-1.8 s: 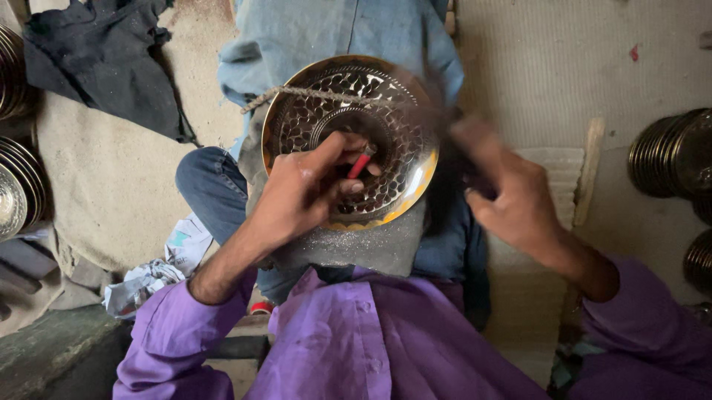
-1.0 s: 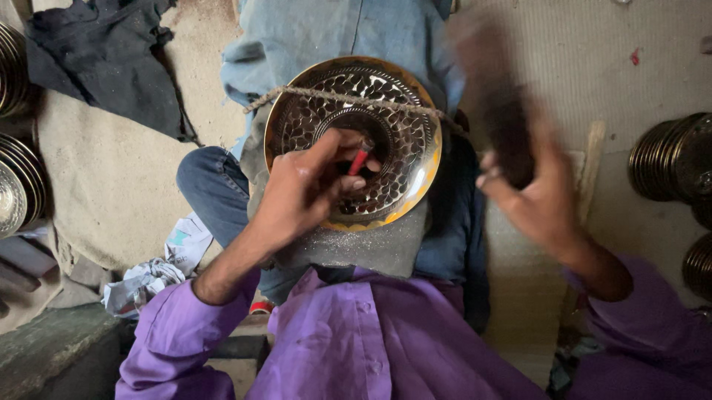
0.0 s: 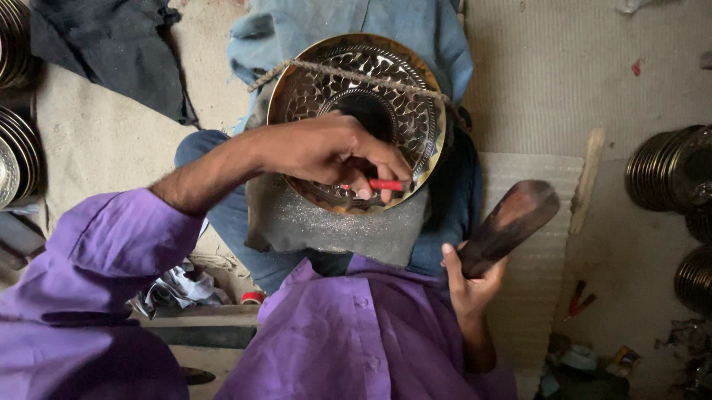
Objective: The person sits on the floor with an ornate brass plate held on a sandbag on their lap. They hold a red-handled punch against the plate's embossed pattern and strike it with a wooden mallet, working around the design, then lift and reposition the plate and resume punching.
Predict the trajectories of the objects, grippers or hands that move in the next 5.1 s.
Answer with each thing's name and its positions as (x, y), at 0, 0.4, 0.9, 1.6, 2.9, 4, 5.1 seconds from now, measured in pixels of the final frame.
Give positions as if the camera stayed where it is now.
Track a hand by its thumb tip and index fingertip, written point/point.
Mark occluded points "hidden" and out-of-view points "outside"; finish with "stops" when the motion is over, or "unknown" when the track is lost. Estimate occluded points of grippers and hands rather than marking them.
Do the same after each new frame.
red-handled metal punch: (384, 184) (381, 189) (379, 189) (376, 188) (378, 176) (383, 163) (383, 158)
dark wooden mallet: (507, 228) (558, 275) (484, 212) (446, 206) (500, 209) (497, 181) (481, 152)
left hand: (367, 193)/(413, 178) (362, 200)/(409, 187) (359, 197)/(406, 186) (351, 194)/(405, 187) (353, 181)/(404, 172) (371, 179)/(407, 149) (360, 167)/(403, 146)
right hand: (448, 248)/(478, 237) (467, 251)/(542, 248) (447, 244)/(476, 215) (449, 240)/(473, 219) (458, 234)/(499, 211) (467, 216)/(532, 195) (454, 201)/(497, 150)

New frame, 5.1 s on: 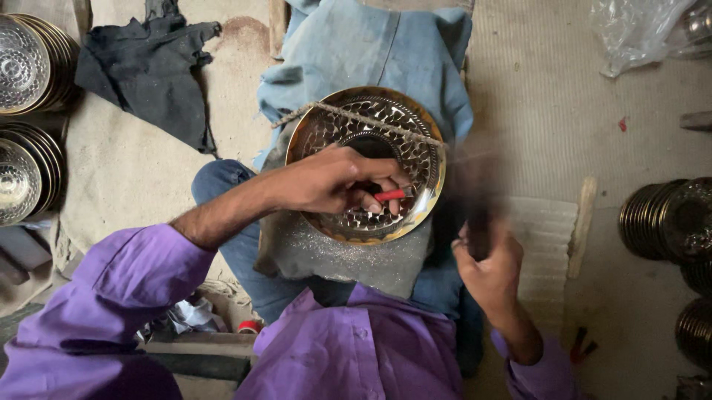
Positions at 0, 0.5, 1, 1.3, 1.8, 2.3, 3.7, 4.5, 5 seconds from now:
red-handled metal punch: (389, 194) (389, 195) (389, 193) (390, 192) (391, 181) (366, 157) (368, 177) stops
dark wooden mallet: (481, 194) (451, 197) (512, 190) (450, 198) (516, 195) (511, 222) (463, 124) (442, 141) (411, 162)
left hand: (367, 202)/(409, 185) (364, 201)/(408, 188) (377, 206)/(407, 185) (381, 207)/(406, 188) (375, 187)/(407, 168) (371, 175)/(366, 139) (370, 192)/(371, 158) stops
right hand: (455, 240)/(496, 194) (461, 239)/(480, 198) (462, 241)/(481, 209) (469, 239)/(476, 206) (469, 230)/(493, 215) (450, 235)/(485, 223) (469, 194)/(499, 121) (469, 205)/(467, 133) (466, 205)/(471, 131)

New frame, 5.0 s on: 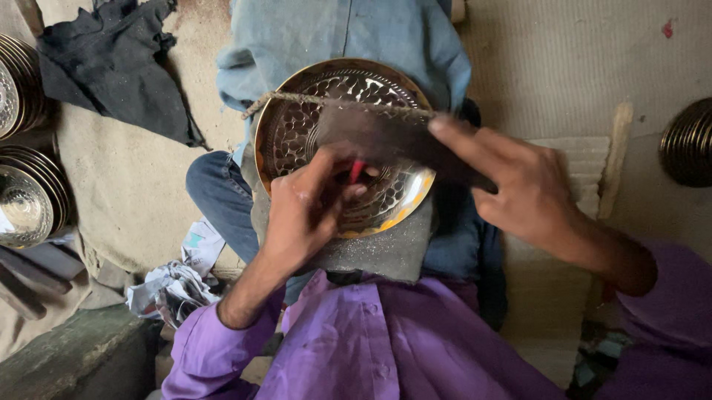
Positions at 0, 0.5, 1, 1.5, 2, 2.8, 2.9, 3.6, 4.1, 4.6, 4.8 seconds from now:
red-handled metal punch: (356, 170) (357, 168) (357, 170) (358, 171) (380, 194) (378, 187) (377, 187) (375, 186) (374, 187) (370, 187) (336, 154)
dark wooden mallet: (403, 144) (446, 110) (408, 146) (521, 153) (570, 157) (464, 158) (484, 138) (435, 155) (480, 129) (432, 163) (522, 156)
left hand: (359, 185)/(357, 155) (354, 186)/(357, 150) (355, 186)/(357, 160) (361, 195)/(358, 155) (378, 216)/(390, 173) (372, 206)/(386, 166) (372, 207)/(382, 168) (373, 206)/(383, 166) (370, 204)/(379, 167) (368, 204)/(379, 170) (350, 172)/(337, 133)
right hand: (472, 184)/(468, 102) (470, 184)/(468, 106) (473, 184)/(462, 108) (456, 203)/(488, 174) (495, 212)/(564, 180) (473, 223)/(487, 159) (471, 220)/(489, 150) (472, 212)/(483, 137) (470, 206)/(479, 144) (466, 214)/(473, 150) (463, 209)/(510, 166)

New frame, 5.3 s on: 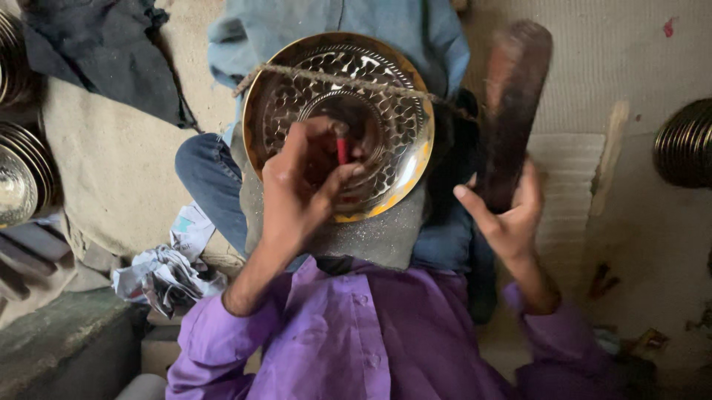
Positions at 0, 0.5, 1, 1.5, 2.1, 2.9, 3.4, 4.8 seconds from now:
dark wooden mallet: (512, 117) (463, 64) (370, 98) (381, 37) (368, 78) (376, 95) (374, 102) (501, 105)
left hand: (356, 166)/(336, 131) (358, 168)/(337, 135) (349, 166)/(330, 137) (352, 163)/(333, 128) (348, 159)/(332, 127) (345, 154)/(335, 121) (343, 157)/(334, 123) (355, 168)/(352, 131)
right hand: (463, 191)/(497, 159) (464, 160)/(524, 69) (451, 139)/(415, 66) (465, 101)/(464, 8) (470, 137)/(398, 86) (473, 131)/(409, 89) (480, 142)/(415, 85) (469, 163)/(492, 104)

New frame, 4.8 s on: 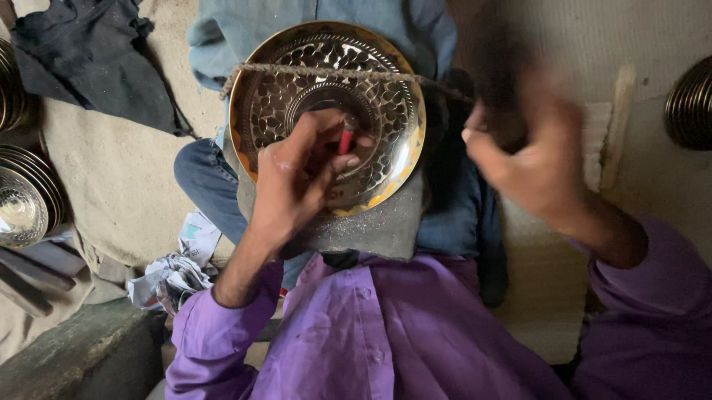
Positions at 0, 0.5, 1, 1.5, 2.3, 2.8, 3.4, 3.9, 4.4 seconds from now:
red-handled metal punch: (346, 140) (344, 138) (344, 133) (343, 135) (342, 133) (373, 156) (370, 209) stops
dark wooden mallet: (501, 72) (392, 105) (429, 65) (385, 103) (390, 101) (546, 178) (511, 260) (441, 222) (490, 237)
left hand: (351, 156)/(344, 117) (347, 157)/(338, 134) (347, 153)/(339, 111) (347, 152)/(344, 116) (345, 149)/(340, 119) (363, 169)/(399, 129) (350, 216)/(398, 209) (350, 217)/(398, 213) (349, 221)/(400, 217)
right hand: (471, 139)/(490, 70) (468, 135)/(452, 69) (462, 140)/(447, 41) (465, 144)/(437, 56) (470, 134)/(441, 50) (459, 207)/(482, 204) (453, 258)/(501, 255) (454, 252)/(475, 249) (457, 240)/(482, 238)

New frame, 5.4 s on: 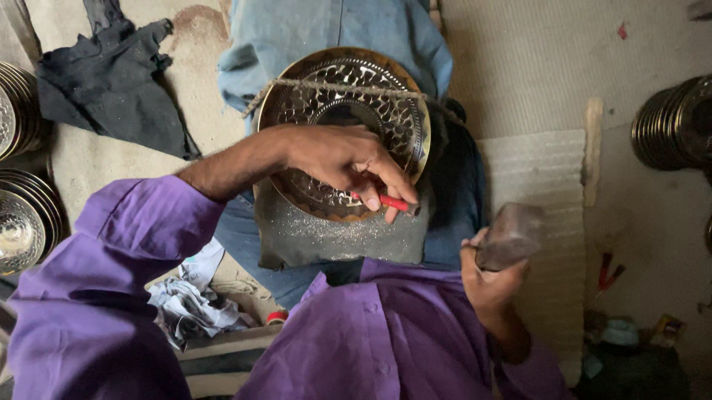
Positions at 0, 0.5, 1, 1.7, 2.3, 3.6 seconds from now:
red-handled metal punch: (390, 201) (393, 198) (406, 165) (405, 196) stops
dark wooden mallet: (510, 237) (458, 221) (510, 234) (514, 223) (485, 212) (497, 210)
left hand: (376, 208)/(418, 205) (370, 200)/(420, 200) (398, 182)/(424, 156) (393, 210)/(430, 189) stops
right hand: (472, 240)/(486, 230) (473, 242)/(491, 224) (464, 236)/(489, 224) (465, 240)/(499, 229) (472, 234)/(508, 216) (486, 235)/(491, 213)

